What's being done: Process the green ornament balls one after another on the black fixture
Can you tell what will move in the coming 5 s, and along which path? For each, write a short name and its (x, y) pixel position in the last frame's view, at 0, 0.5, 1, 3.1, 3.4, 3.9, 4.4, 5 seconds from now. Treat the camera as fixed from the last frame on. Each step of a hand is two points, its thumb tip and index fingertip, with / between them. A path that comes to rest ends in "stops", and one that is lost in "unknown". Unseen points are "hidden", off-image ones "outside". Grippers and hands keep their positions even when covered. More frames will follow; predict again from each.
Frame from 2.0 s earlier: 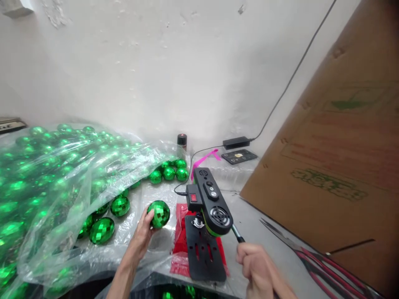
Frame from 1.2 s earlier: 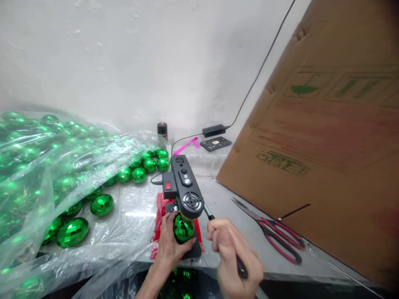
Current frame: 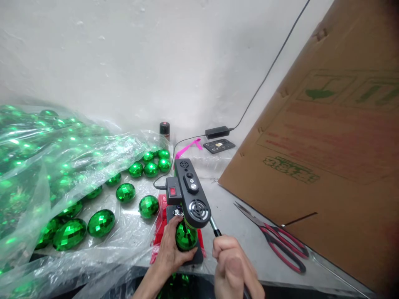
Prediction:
green faceted ornament ball: (148, 207) (148, 207) (148, 207) hidden (156, 225) (185, 246) (192, 244) (189, 240)
right hand: (231, 253)/(220, 279) (227, 250)/(215, 274) (227, 250)/(215, 274) (227, 243)/(220, 271) (229, 236)/(221, 268) (228, 237)/(220, 265) (227, 239)/(222, 270) (228, 239)/(221, 269)

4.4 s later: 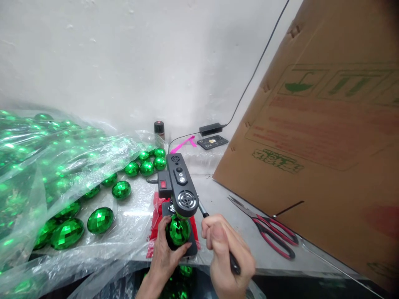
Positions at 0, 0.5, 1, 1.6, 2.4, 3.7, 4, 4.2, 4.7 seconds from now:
green faceted ornament ball: (122, 190) (122, 190) (122, 190) (122, 190) (122, 190) (122, 190) (126, 187) (140, 195) (171, 227)
left hand: (184, 240)/(169, 219) (185, 237)/(172, 215) (184, 239)/(173, 216) (184, 238)/(174, 216) (184, 237)/(174, 215) (137, 205)/(132, 194) (134, 191)/(128, 177) (142, 193)/(132, 186) (172, 231)/(163, 212)
right hand: (213, 225)/(207, 252) (214, 225)/(207, 252) (217, 237)/(207, 262) (217, 236)/(206, 261) (217, 240)/(205, 261) unknown

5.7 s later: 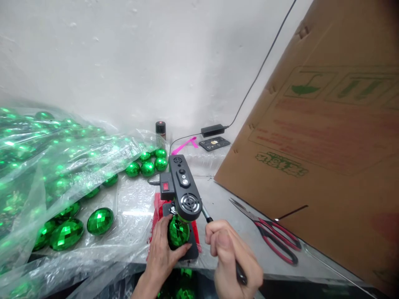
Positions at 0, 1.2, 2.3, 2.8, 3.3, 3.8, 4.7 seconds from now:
green faceted ornament ball: (179, 232) (183, 232) (183, 232) (182, 232) (183, 232) (183, 230) (175, 254)
left hand: (180, 240)/(170, 217) (188, 243)/(177, 216) (187, 242)/(177, 216) (188, 243)/(178, 216) (188, 242)/(178, 216) (187, 240)/(177, 215) (180, 265)/(169, 235)
right hand: (218, 229)/(212, 258) (219, 239)/(212, 269) (223, 242)/(210, 270) (222, 242)/(211, 270) (220, 244)/(209, 268) (219, 248)/(208, 269) (221, 232)/(213, 262)

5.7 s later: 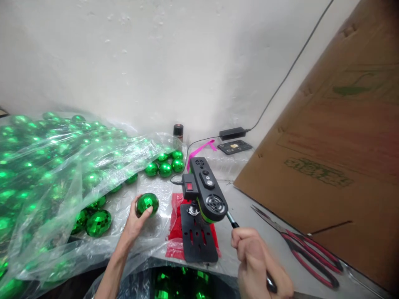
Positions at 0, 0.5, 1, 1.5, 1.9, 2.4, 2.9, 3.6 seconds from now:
green faceted ornament ball: (147, 205) (187, 225) (201, 234) stops
left hand: (150, 206)/(144, 197) (189, 228)/(178, 213) (200, 242)/(191, 219) (203, 247)/(193, 218) stops
right hand: (247, 237)/(242, 266) (251, 231)/(240, 256) (247, 235)/(238, 258) (248, 241)/(238, 264) (251, 251)/(239, 274) (252, 250)/(237, 271) (250, 249)/(235, 269) (249, 252)/(236, 272)

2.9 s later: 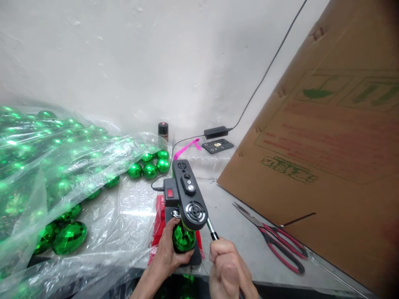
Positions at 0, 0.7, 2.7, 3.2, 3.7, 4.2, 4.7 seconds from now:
green faceted ornament ball: (69, 238) (69, 238) hidden (183, 238) stops
right hand: (226, 256)/(213, 278) (226, 259)/(214, 281) (227, 237)/(221, 272) (226, 244)/(218, 273) (225, 252)/(217, 281) (227, 256)/(216, 279) (225, 256)/(215, 279)

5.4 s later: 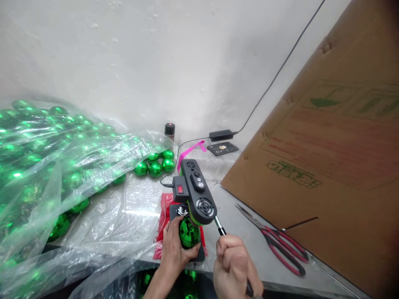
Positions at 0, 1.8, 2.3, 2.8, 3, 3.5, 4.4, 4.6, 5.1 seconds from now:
green faceted ornament ball: (155, 169) (147, 189) (181, 232) (191, 235) (191, 237) (188, 232) stops
metal press lever with black grip: (223, 233) hidden (229, 226) (228, 227) (227, 226) (227, 227) (224, 232) stops
left hand: (191, 242)/(182, 218) (148, 180)/(146, 180) (183, 241)/(171, 216) (192, 245)/(183, 217) stops

